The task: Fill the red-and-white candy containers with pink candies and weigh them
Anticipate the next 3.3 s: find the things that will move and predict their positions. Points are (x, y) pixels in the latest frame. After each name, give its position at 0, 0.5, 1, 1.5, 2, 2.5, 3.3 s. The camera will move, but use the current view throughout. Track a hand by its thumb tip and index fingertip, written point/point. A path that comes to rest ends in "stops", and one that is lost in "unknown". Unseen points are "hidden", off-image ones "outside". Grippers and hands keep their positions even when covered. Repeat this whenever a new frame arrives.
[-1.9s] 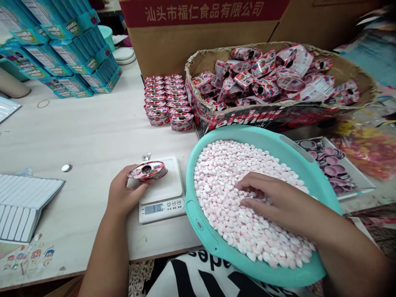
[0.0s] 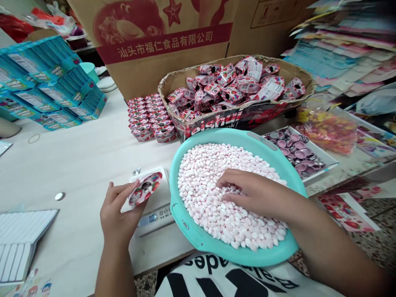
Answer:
left hand: (146, 194)/(140, 183) (136, 200)/(120, 179) (91, 206)/(107, 185) (107, 201)/(115, 183) (97, 201)/(100, 187) (100, 201)/(89, 191) (85, 202)/(96, 190)
right hand: (224, 195)/(218, 191) (220, 193)/(218, 190) (218, 191)/(220, 192) (217, 188)/(220, 190) (200, 178)/(204, 178) (124, 191)/(122, 197) (197, 185)/(192, 177)

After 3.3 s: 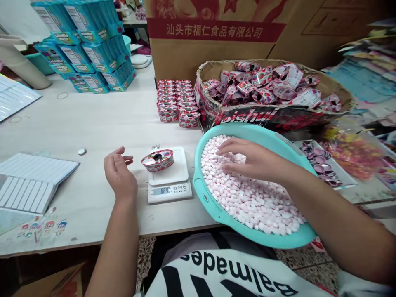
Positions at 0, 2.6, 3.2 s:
red-and-white candy container: hidden (273, 105) (228, 149)
left hand: (116, 156)/(124, 150) (210, 169)/(185, 122) (241, 148)/(220, 134)
right hand: (224, 166)/(217, 158) (287, 113)/(288, 70) (249, 161)/(245, 134)

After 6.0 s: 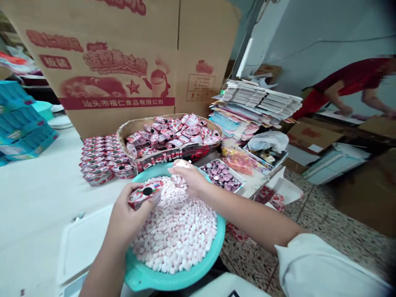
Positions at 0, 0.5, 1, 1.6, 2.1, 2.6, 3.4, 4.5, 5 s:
red-and-white candy container: (145, 195) (159, 204) (157, 204) (157, 203) (154, 204) (156, 203) (154, 203) (158, 200) (154, 198)
handful of pink candies: (181, 167) (172, 167) (170, 168) (167, 171) (160, 184) (158, 180) (170, 199) hidden hidden
left hand: (153, 196)/(146, 188) (159, 210)/(159, 200) (160, 207)/(160, 197) (159, 207)/(161, 198) (159, 206)/(161, 198) (161, 205)/(160, 195) (159, 203)/(159, 195) (159, 205)/(158, 195) (157, 202)/(156, 192)
right hand: (168, 171)/(174, 166) (158, 163)/(167, 161) (154, 167)/(164, 165) (150, 170)/(161, 169) (152, 170)/(161, 173) (152, 174)/(158, 170) (160, 198)/(153, 200) (165, 190)/(162, 191) (163, 188)/(159, 188)

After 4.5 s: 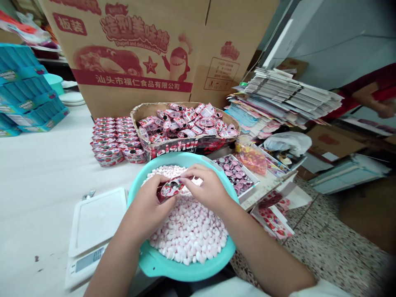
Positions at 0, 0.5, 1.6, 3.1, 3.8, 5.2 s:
red-and-white candy container: (171, 188) (168, 186) (94, 207) stops
left hand: (175, 193)/(173, 183) (174, 191)/(172, 179) outside/(1, 222) (4, 228)/(28, 219) (23, 221)/(43, 213) (62, 211)/(66, 202)
right hand: (182, 179)/(179, 180) (182, 176)/(177, 176) (180, 213)/(174, 198) (105, 191)/(108, 185) (84, 205)/(79, 211) (174, 205)/(173, 208)

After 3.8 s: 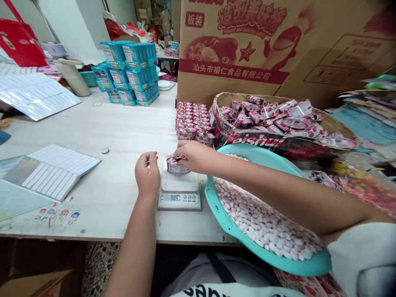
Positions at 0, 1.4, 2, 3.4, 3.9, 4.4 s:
left hand: (152, 153)/(157, 154) (168, 157)/(166, 153) (156, 153)/(158, 152) (147, 152)/(149, 153) (154, 153)/(154, 152) (181, 165)/(174, 157)
right hand: (183, 158)/(176, 162) (250, 190)/(246, 193) (205, 156)/(205, 157) unknown

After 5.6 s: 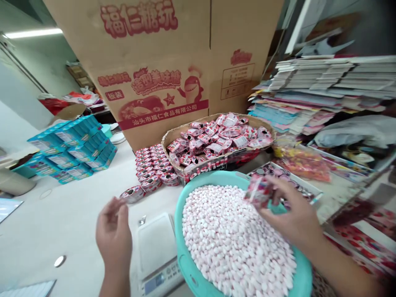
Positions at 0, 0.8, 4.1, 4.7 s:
red-and-white candy container: (259, 191) (216, 229) (229, 221) (200, 212)
left hand: (131, 206)/(119, 198) (217, 240)/(218, 215) (123, 154)/(115, 145) (205, 220)/(202, 202)
right hand: (255, 202)/(257, 179) (226, 241)/(224, 228) (245, 225)/(224, 208) (229, 231)/(214, 195)

